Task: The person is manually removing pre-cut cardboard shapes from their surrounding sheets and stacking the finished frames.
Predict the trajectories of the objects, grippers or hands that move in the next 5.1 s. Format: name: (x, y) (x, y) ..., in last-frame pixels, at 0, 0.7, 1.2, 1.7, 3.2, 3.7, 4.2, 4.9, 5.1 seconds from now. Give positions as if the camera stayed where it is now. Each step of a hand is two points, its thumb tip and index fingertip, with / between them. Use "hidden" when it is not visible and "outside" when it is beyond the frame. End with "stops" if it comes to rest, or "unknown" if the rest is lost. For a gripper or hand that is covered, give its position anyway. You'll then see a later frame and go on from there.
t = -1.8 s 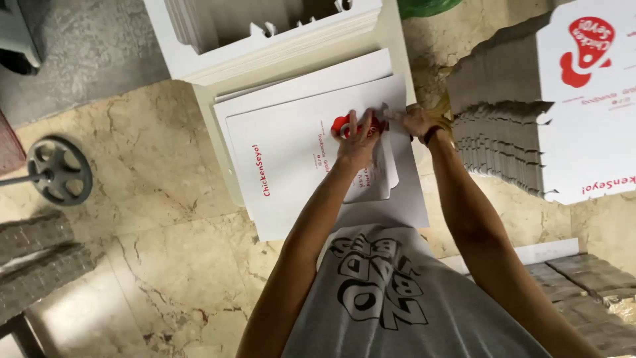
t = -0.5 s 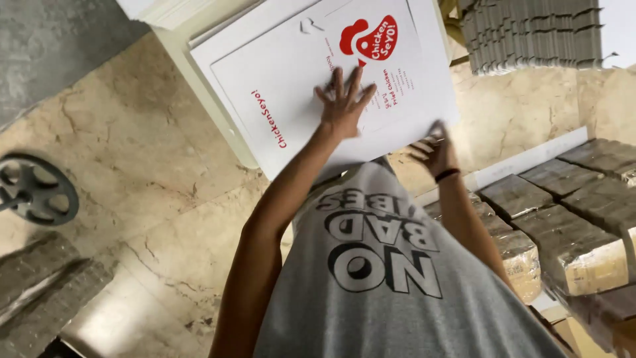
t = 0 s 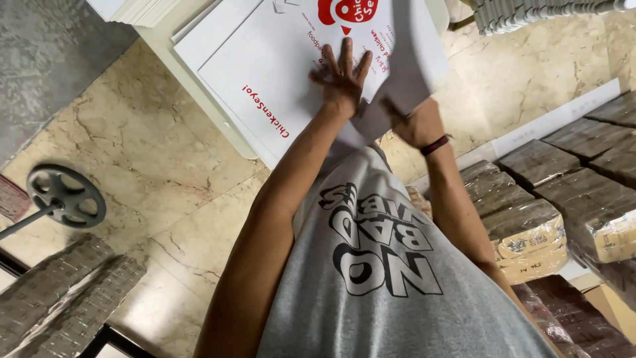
printed ChickenSeyo box cutout: (310, 65) (321, 68) (316, 70) (316, 76) (312, 104) (325, 87) (328, 58) (324, 71) (326, 68)
white cardboard border frame: (318, 68) (326, 71) (321, 73) (325, 81) (304, 93) (323, 74) (321, 45) (313, 59) (316, 56)
left hand: (348, 94)/(367, 55) (332, 97)/(362, 75) (311, 133)/(346, 121) (302, 115)/(326, 102) (370, 170)/(359, 155) (274, 181)/(254, 184) (307, 148)/(273, 146) (406, 65)/(392, 11) (407, 68)/(395, 17)
right hand: (385, 103)/(392, 99) (413, 95)/(405, 103) (336, 135)/(349, 132) (352, 139)/(350, 135) outside (418, 84)/(427, 53) outside (404, 6)/(426, 11) (422, 34)/(429, 40)

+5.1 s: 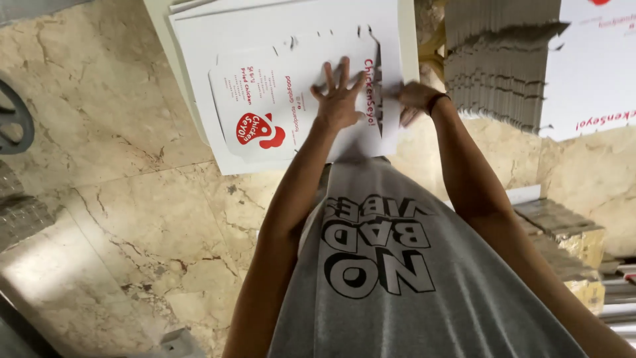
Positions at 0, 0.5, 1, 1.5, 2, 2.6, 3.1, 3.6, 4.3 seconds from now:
printed ChickenSeyo box cutout: (296, 97) (298, 97) (303, 95) (308, 98) (311, 96) (306, 97) (303, 94) (303, 91) (300, 96)
white cardboard border frame: (290, 85) (295, 91) (298, 87) (305, 92) (308, 86) (301, 91) (295, 84) (297, 78) (303, 89)
left hand: (363, 124)/(365, 80) (380, 135)/(371, 87) (374, 129)/(374, 78) (351, 129)/(380, 92) (354, 140)/(347, 83) (348, 130)/(345, 89) (229, 151)/(206, 136) (238, 140)/(212, 134) (238, 141)/(214, 137)
right hand: (379, 102)/(386, 108) (387, 120)/(388, 122) (399, 123)/(396, 134) (384, 134)/(377, 146) (383, 130)/(378, 133) (386, 127)/(374, 144) (405, 114)/(410, 121) (384, 78)/(403, 69) (377, 83)/(399, 58)

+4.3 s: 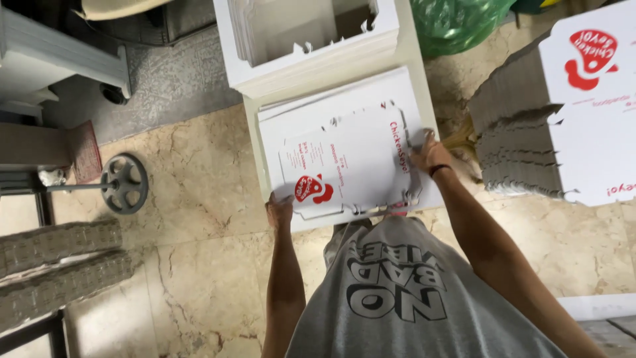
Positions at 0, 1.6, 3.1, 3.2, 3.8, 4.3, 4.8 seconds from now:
printed ChickenSeyo box cutout: (346, 161) (330, 142) (342, 162) (345, 163) (376, 162) (635, 62) (623, 101)
white cardboard border frame: (348, 154) outside (297, 8) stops
left hand: (293, 194)/(275, 192) (239, 39)/(216, 35) (311, 196)/(288, 190) (302, 196)/(285, 191) (310, 166)/(310, 146) outside (577, 35)/(551, 15)
right hand: (411, 151)/(431, 133) outside (399, 158)/(409, 142) (398, 158)/(406, 144) (438, 170)/(446, 169) outside outside

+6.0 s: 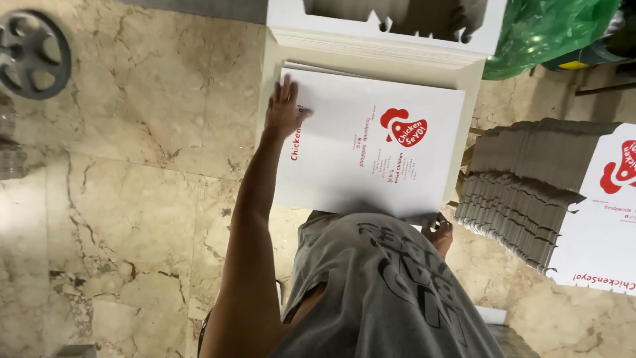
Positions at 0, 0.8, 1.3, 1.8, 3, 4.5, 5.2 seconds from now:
pre-cut ChickenSeyo cardboard sheet: (368, 147) (352, 135) (353, 135) (354, 135) (375, 179) (367, 159) (372, 164)
left hand: (313, 115)/(297, 85) (310, 101)/(304, 69) (308, 99)/(308, 70) (415, 96)/(422, 91) (267, 194)/(261, 176) (397, 179)/(417, 152) (382, 181)/(400, 168)
right hand: (427, 220)/(439, 214) (420, 219)/(440, 216) (420, 219)/(439, 215) (417, 216)/(442, 217) (415, 225)/(411, 225) (438, 132)/(431, 126) (476, 158)/(483, 158)

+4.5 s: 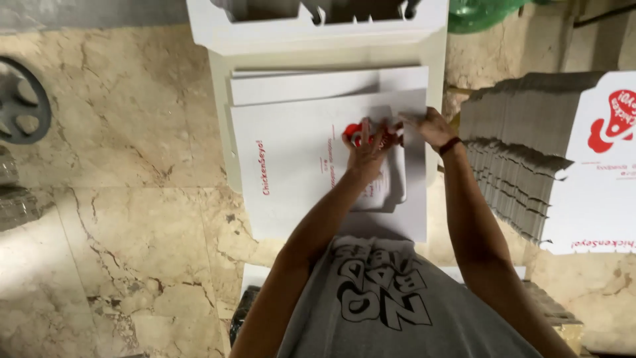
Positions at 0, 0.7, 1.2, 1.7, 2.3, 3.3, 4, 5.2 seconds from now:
pre-cut ChickenSeyo cardboard sheet: (328, 167) (333, 156) (329, 159) (320, 163) (332, 163) (343, 164) (324, 178) (332, 164)
left hand: (378, 165)/(393, 132) (362, 171)/(378, 154) (332, 204)/(364, 172) (335, 184)/(366, 168) (333, 185)/(365, 166) (319, 180)/(357, 182) (272, 194)/(312, 202) (281, 194)/(310, 160)
right hand: (412, 107)/(405, 101) (457, 129)/(466, 125) (391, 208)/(390, 197) (362, 216)/(365, 211) (393, 221)/(389, 221) (335, 220)/(336, 216) (301, 227)/(303, 219) (293, 225)/(299, 215)

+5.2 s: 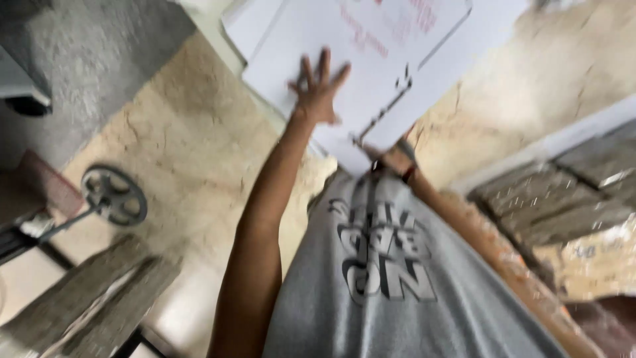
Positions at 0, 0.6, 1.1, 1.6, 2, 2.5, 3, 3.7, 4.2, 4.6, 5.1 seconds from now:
pre-cut ChickenSeyo cardboard sheet: (373, 55) (368, 49) (401, 76) outside (366, 59) (361, 36) (358, 48) (363, 39) (358, 46) (361, 47) (360, 60)
left hand: (337, 122)/(347, 65) (331, 61)/(321, 25) (360, 55)/(337, 35) (318, 72)/(319, 68) (398, 138)/(396, 133) (416, 81)/(394, 51) (450, 53)/outside (457, 62)/outside (443, 65)/(458, 5) (456, 76)/(438, 7) (425, 67)/(435, 11)
right hand: (367, 146)/(368, 137) (355, 157)/(362, 151) (409, 153)/(418, 152) (614, 14)/(618, 0) (471, 73)/(476, 69) (468, 28)/(474, 21) (469, 32)/(478, 36) (486, 56)/(485, 76) (470, 58)/(466, 81) (471, 55)/(466, 75) (472, 58)/(461, 77)

